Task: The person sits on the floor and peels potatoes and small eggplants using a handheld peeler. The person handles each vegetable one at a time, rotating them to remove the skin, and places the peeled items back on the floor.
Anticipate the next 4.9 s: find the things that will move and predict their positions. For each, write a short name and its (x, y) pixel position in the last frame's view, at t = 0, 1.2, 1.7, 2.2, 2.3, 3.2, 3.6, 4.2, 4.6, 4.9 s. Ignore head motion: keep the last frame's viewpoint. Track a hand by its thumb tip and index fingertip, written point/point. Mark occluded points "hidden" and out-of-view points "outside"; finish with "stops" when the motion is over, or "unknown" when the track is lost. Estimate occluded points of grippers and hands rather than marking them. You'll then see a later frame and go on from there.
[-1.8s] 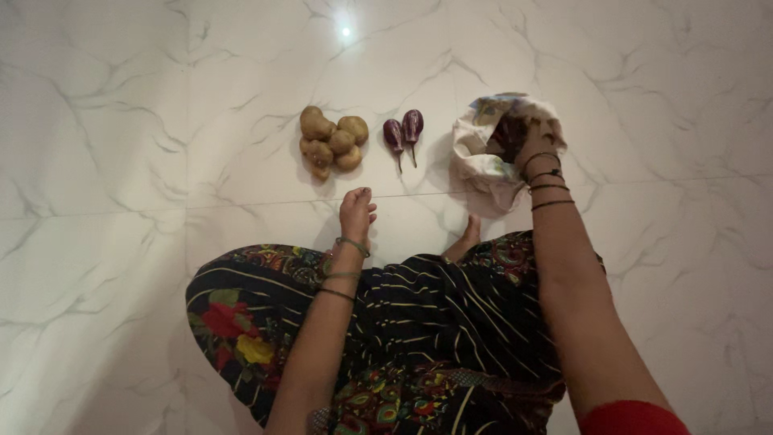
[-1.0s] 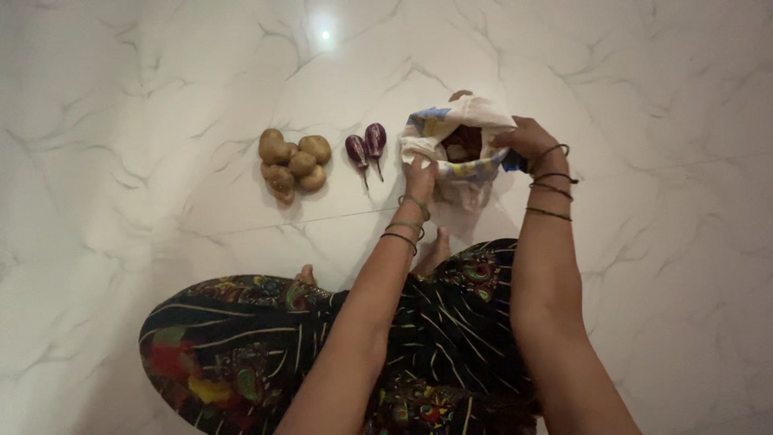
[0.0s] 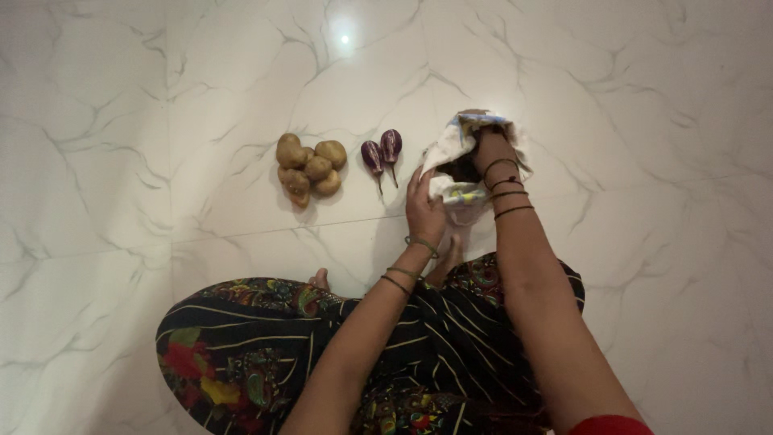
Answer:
small dark blue cloth: (486, 133) (474, 143) (402, 202) (343, 222) (348, 217) (346, 222) (348, 217) (341, 216) (342, 219) (349, 214)
small purple eggplant: hidden hidden hidden (359, 237) (360, 226) (354, 219) (354, 213) (348, 210) (350, 212) (364, 211)
left hand: (436, 199)/(431, 169) (448, 195)/(423, 168) (374, 207)/(394, 201) (341, 224)/(347, 218) (348, 224)/(355, 220) (344, 220)/(338, 201) (348, 213)/(348, 200) (339, 215)/(340, 203) (356, 225)/(345, 201) (371, 230)/(360, 201)
right hand: (477, 142)/(480, 130) (466, 152)/(477, 135) (383, 207)/(393, 183) (352, 224)/(341, 211) (355, 217)/(344, 205) (360, 226)/(351, 216) (362, 222)/(352, 211) (357, 226)/(344, 219) (361, 224)/(345, 219) (362, 218)/(345, 214)

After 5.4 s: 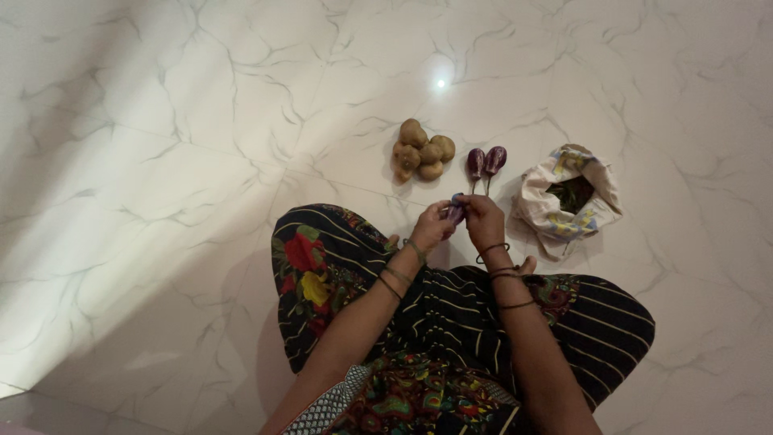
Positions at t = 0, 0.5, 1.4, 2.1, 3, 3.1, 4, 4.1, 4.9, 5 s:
small dark blue cloth: (459, 201) (460, 199) (449, 199) (454, 200) (447, 205) (450, 204) (446, 209) (450, 207) (429, 213) (444, 215)
small purple eggplant: (454, 214) (451, 213) (443, 211) (447, 213) (441, 217) (444, 215) (438, 216) (443, 215) (424, 208) (435, 212)
left hand: (452, 225)/(452, 203) (444, 221)/(451, 203) (440, 200)/(443, 202) (441, 198)/(446, 211) (432, 199)/(442, 216) (433, 198)/(444, 211) (428, 197)/(441, 215) (433, 198)/(444, 217) (411, 194)/(423, 204) (424, 195)/(433, 207)
right hand: (468, 207)/(459, 198) (467, 205)/(461, 195) (456, 209)/(449, 200) (461, 206)/(458, 197) (451, 208)/(448, 202) (456, 207)/(452, 198) (450, 210)/(449, 204) (456, 206)/(453, 199) (438, 218)/(435, 213) (448, 211)/(447, 205)

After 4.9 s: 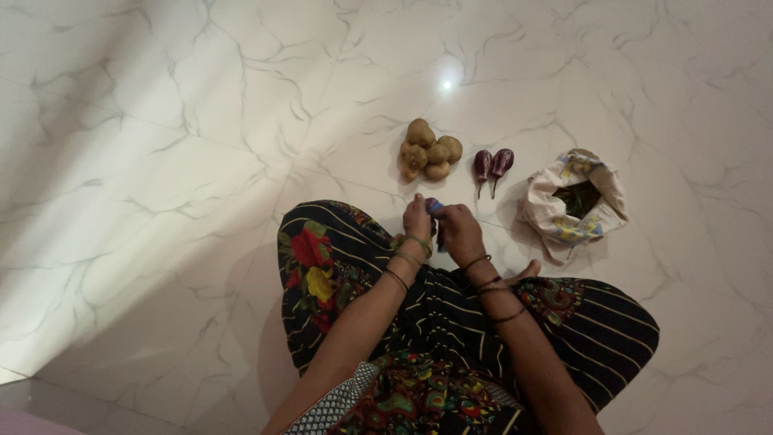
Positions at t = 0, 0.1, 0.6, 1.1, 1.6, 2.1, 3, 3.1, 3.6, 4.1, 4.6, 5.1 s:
small dark blue cloth: (437, 215) (452, 217) (455, 213) (457, 211) (456, 209) (458, 204) (459, 202) (468, 205) (472, 207) stops
small purple eggplant: (431, 209) (442, 214) (445, 217) (447, 217) (446, 215) (449, 217) (452, 211) (458, 212) stops
left hand: (419, 194)/(430, 205) (432, 197)/(440, 209) (436, 199)/(443, 212) (437, 200)/(445, 213) (437, 198)/(447, 208) (439, 200)/(446, 214) (446, 202)/(452, 197) (450, 209)/(457, 204) (455, 209)/(461, 207) (454, 208)/(457, 203) stops
right hand: (445, 220)/(442, 215) (456, 213)/(455, 207) (460, 213)/(458, 204) (460, 211)/(460, 203) (461, 210)/(460, 202) (462, 211)/(461, 203) (465, 210)/(462, 203) (472, 208)/(471, 199) stops

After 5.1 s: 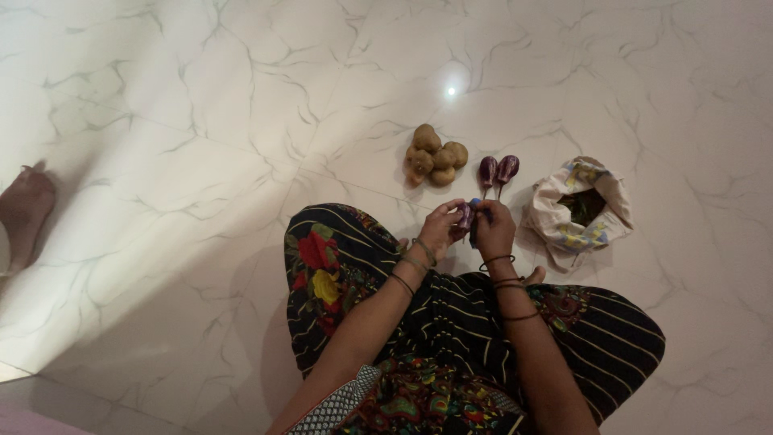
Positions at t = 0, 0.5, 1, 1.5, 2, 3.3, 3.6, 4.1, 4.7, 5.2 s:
small dark blue cloth: (475, 214) (477, 211) (476, 213) (475, 214) (470, 215) (461, 218) (450, 219) (449, 217) (455, 212) (456, 214)
small purple eggplant: (464, 216) (466, 213) (466, 217) (466, 217) (461, 217) (455, 223) (451, 211) stops
left hand: (459, 213)/(463, 202) (461, 209)/(465, 201) (461, 210)/(467, 203) (461, 210)/(464, 203) (456, 209)/(458, 202) (451, 211)/(459, 212) (440, 208)/(449, 204) (438, 204)/(446, 202) (442, 205)/(453, 203) (441, 202)/(454, 202)
right hand: (478, 212)/(479, 205) (480, 210)/(481, 201) (481, 210)/(480, 202) (480, 213)/(478, 205) (474, 213)/(473, 205) (469, 224)/(468, 210) (461, 227)/(458, 216) (461, 223)/(460, 213) stops

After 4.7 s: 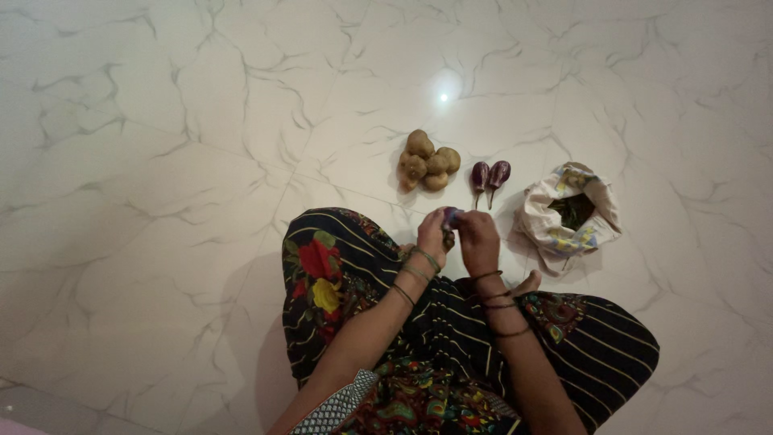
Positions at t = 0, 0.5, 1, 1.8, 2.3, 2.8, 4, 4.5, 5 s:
small dark blue cloth: (453, 219) (454, 220) (457, 219) (479, 215) (475, 217) (477, 218) (489, 191) (482, 199) (492, 212)
small purple eggplant: (448, 219) (449, 218) (452, 224) (472, 221) (466, 226) (468, 226) (474, 199) (472, 202) (480, 202)
left hand: (440, 211)/(450, 209) (438, 208)/(452, 208) (445, 211)/(457, 213) (464, 221)/(472, 214) (463, 222)/(467, 213) (463, 226)/(466, 214) (478, 188)/(481, 181) (468, 199)/(473, 189) (475, 203)/(477, 189)
right hand: (464, 225)/(461, 215) (464, 227)/(461, 216) (465, 229)/(458, 216) (485, 221)/(480, 208) (483, 223)/(478, 209) (482, 221)/(477, 208) (496, 202)/(493, 193) (486, 208)/(485, 201) (494, 209)/(496, 200)

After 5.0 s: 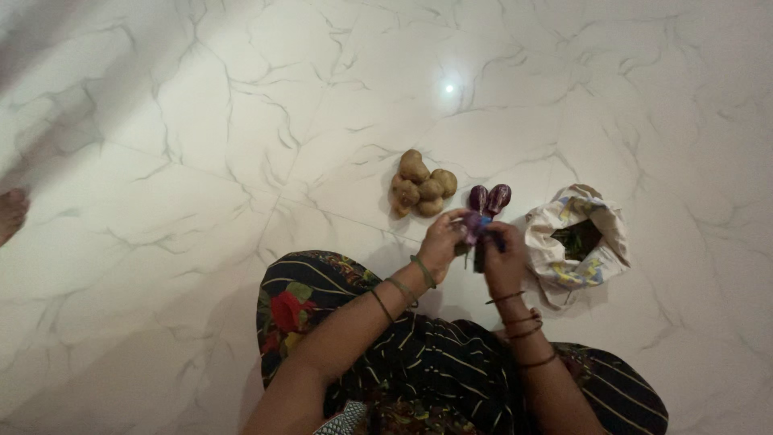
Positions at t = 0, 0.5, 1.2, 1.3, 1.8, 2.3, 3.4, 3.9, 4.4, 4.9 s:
left hand: (467, 228)/(469, 212) (481, 239)/(485, 221) (469, 226)/(469, 209) (469, 224)/(468, 208) (467, 223)/(468, 210) (465, 222)/(464, 206) (475, 229)/(478, 217) stops

